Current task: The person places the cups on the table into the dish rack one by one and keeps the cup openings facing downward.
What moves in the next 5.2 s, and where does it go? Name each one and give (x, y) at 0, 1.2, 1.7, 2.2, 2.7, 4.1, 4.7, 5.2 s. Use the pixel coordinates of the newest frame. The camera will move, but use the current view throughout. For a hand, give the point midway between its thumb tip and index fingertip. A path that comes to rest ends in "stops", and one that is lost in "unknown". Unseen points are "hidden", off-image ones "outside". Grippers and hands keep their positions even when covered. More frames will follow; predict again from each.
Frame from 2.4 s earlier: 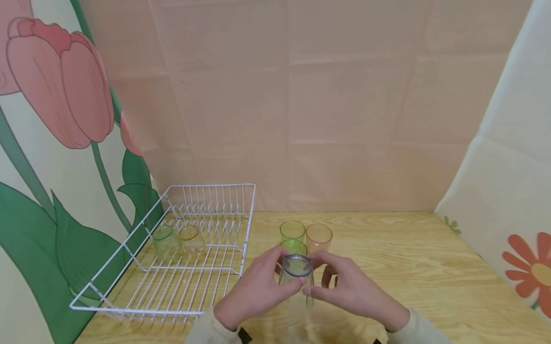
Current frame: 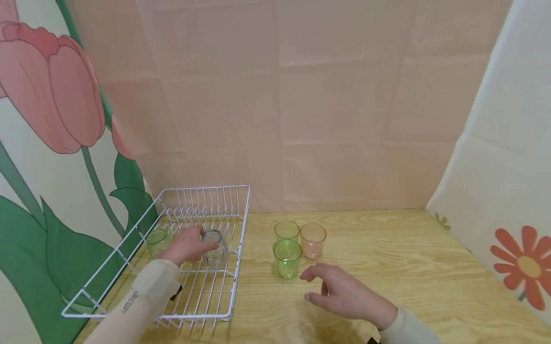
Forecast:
green transparent cup: (288, 259) (288, 259) (288, 259) (288, 259) (286, 258) (290, 266) (292, 266) (297, 271)
left hand: (226, 242) (226, 240) (229, 232) (268, 259) (283, 267) (295, 256) (298, 260) (305, 267)
right hand: (317, 288) (317, 290) (319, 263) (318, 253) (310, 252) (316, 259) (317, 255) (319, 246)

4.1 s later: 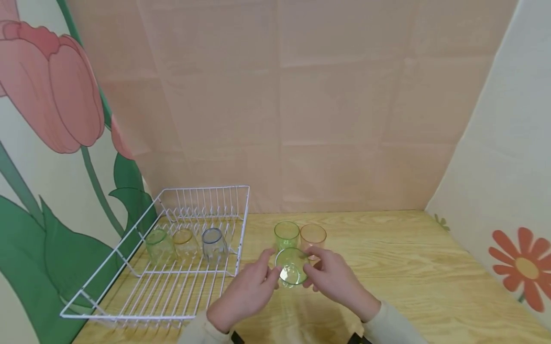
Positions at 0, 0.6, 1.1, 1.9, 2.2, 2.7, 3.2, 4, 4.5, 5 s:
green transparent cup: (291, 267) (293, 267) (298, 272) (298, 276) (298, 276) (297, 275) (296, 275) (297, 278) stops
left hand: (295, 256) (298, 261) (305, 268) (308, 269) (306, 263) (304, 263) (305, 267) stops
right hand: (316, 259) (317, 255) (319, 247) (315, 257) (314, 257) (314, 259) (315, 259) (313, 266) (312, 271) (312, 275)

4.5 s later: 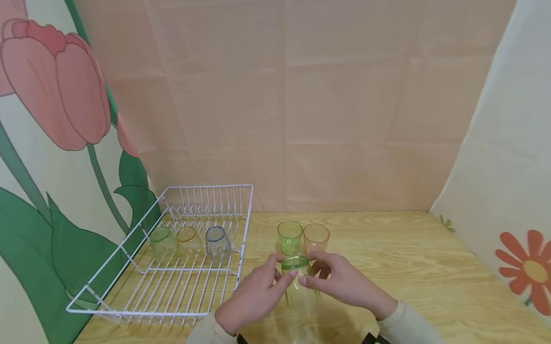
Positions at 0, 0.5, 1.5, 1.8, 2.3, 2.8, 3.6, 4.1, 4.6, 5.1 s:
green transparent cup: (299, 278) (298, 279) (295, 281) (295, 282) (289, 278) (278, 268) (231, 250) (200, 247) (178, 252) (166, 261)
left hand: (309, 264) (311, 268) (313, 274) (312, 275) (305, 270) (291, 259) (241, 239) (211, 236) (189, 242) (176, 253)
right hand: (315, 271) (315, 275) (313, 278) (313, 277) (312, 282) stops

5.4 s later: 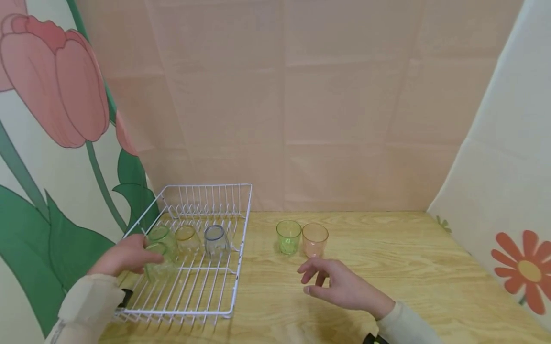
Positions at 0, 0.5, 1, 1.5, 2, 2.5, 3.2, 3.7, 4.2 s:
left hand: (168, 257) (164, 262) (160, 258) (162, 257) (165, 247) (197, 243) (252, 252) (271, 253) (279, 257)
right hand: (315, 282) (315, 283) (315, 283) (315, 281) (322, 270) (336, 250) (341, 234) (341, 236) (343, 241)

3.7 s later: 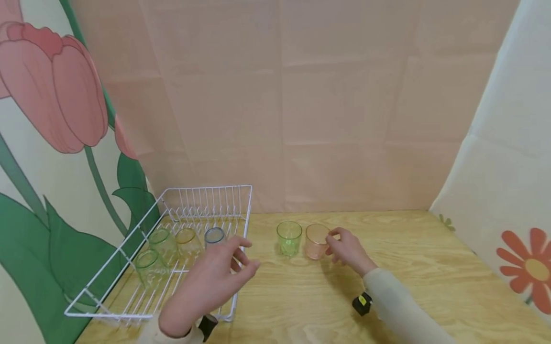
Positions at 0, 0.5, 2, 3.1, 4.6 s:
pink transparent cup: (317, 242) (319, 247) (299, 267) (300, 275) (300, 275)
left hand: (271, 256) (280, 259) (304, 258) (303, 269) (308, 265)
right hand: (343, 237) (345, 241) (327, 261) (322, 249) (318, 256)

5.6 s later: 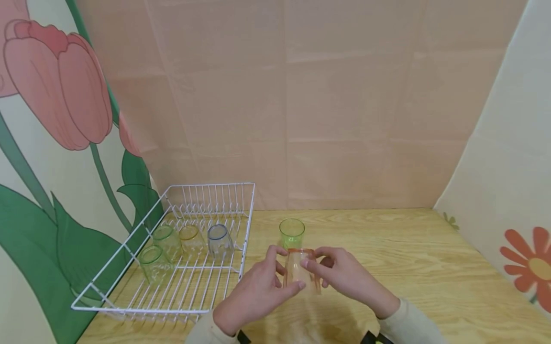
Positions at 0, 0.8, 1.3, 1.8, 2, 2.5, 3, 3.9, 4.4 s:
pink transparent cup: (302, 270) (300, 268) (296, 264) (291, 265) (283, 264) (243, 249) (213, 246) (190, 262) (186, 263)
left hand: (311, 268) (307, 254) (311, 253) (307, 256) (298, 254) (254, 240) (224, 237) (200, 255) (195, 260)

